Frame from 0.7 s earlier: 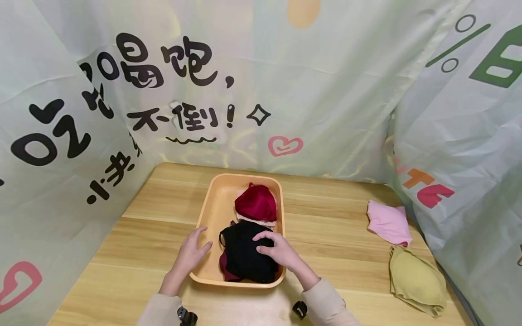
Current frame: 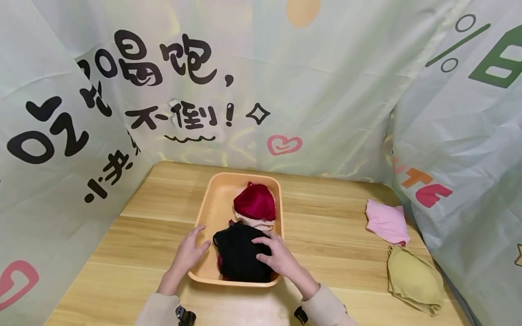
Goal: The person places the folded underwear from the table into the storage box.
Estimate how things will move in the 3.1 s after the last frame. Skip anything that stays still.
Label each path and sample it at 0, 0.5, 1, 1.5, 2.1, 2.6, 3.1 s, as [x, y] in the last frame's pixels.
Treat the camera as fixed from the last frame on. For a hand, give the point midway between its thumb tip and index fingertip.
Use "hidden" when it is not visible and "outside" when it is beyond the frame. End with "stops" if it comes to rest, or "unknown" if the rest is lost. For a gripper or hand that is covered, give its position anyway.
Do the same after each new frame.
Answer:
right hand: [259, 251] [269, 242] [299, 227] [329, 224] [358, 220] [380, 225] [385, 231]

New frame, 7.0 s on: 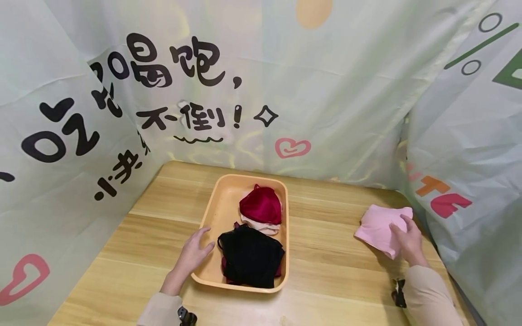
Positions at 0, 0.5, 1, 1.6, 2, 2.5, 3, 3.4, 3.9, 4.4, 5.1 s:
pink folded bra: [384, 229] [369, 224] [344, 217] [311, 212] [290, 211] [266, 206] [255, 205] stops
right hand: [405, 221] [391, 217] [367, 211] [333, 207] [313, 205] [289, 200] [275, 198] [274, 199] [277, 197] [283, 197] [289, 200]

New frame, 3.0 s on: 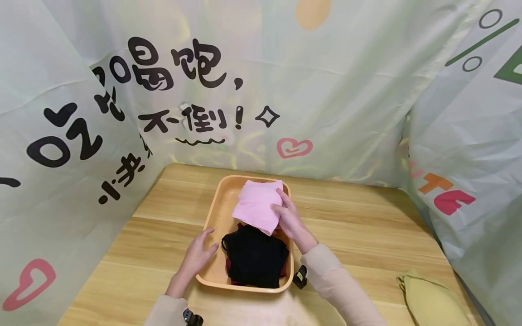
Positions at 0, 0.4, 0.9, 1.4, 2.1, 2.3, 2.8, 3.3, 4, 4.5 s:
right hand: [278, 198] [277, 199] [280, 197] [285, 197] [292, 200] [294, 206] [300, 220] [320, 222] [363, 230] [405, 240]

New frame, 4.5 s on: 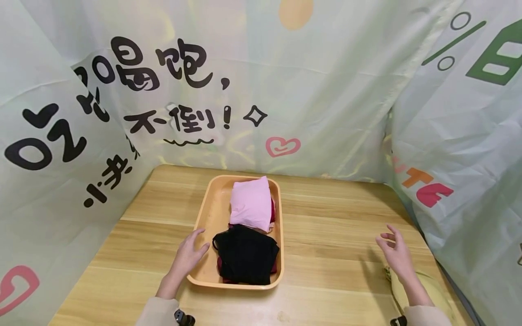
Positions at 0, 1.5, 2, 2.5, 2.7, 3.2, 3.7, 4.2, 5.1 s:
mustard yellow folded bra: [423, 294] hidden hidden hidden [378, 266] [351, 252] [316, 240] [292, 233] [250, 240]

